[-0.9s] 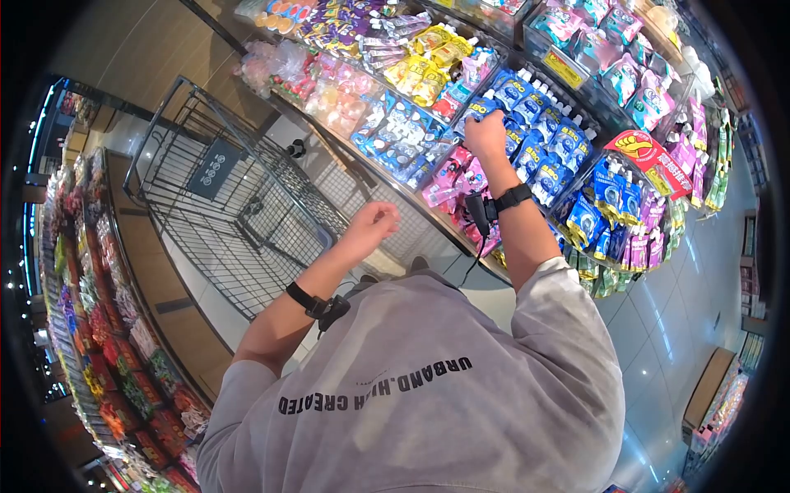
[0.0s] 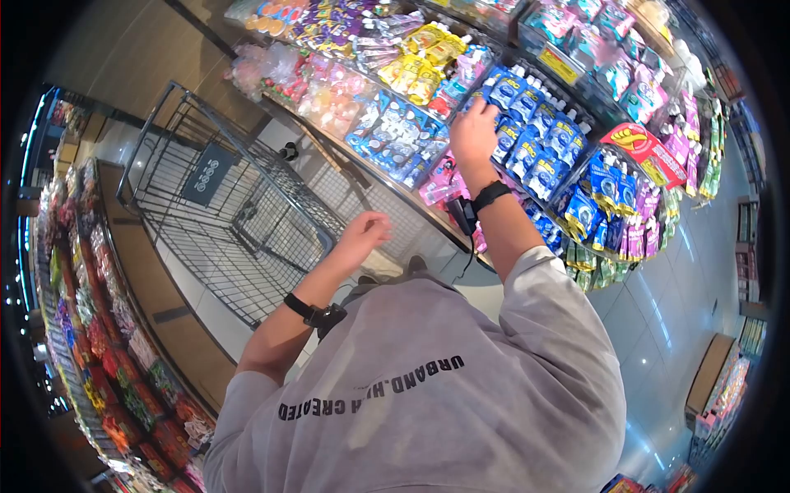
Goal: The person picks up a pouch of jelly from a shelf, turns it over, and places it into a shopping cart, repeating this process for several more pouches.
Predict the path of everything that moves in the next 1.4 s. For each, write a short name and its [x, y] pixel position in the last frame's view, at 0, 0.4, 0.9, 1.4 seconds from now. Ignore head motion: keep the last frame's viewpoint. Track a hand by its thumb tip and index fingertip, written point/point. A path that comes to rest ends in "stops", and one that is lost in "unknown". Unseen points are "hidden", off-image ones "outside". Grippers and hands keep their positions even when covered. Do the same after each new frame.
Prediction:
left hand: [383, 221]/[387, 219] [333, 242]/[330, 236] [315, 286]/[308, 285] [317, 289]/[307, 283]
right hand: [461, 112]/[480, 109] [466, 117]/[474, 110] [430, 210]/[432, 202] [470, 286]/[475, 287]

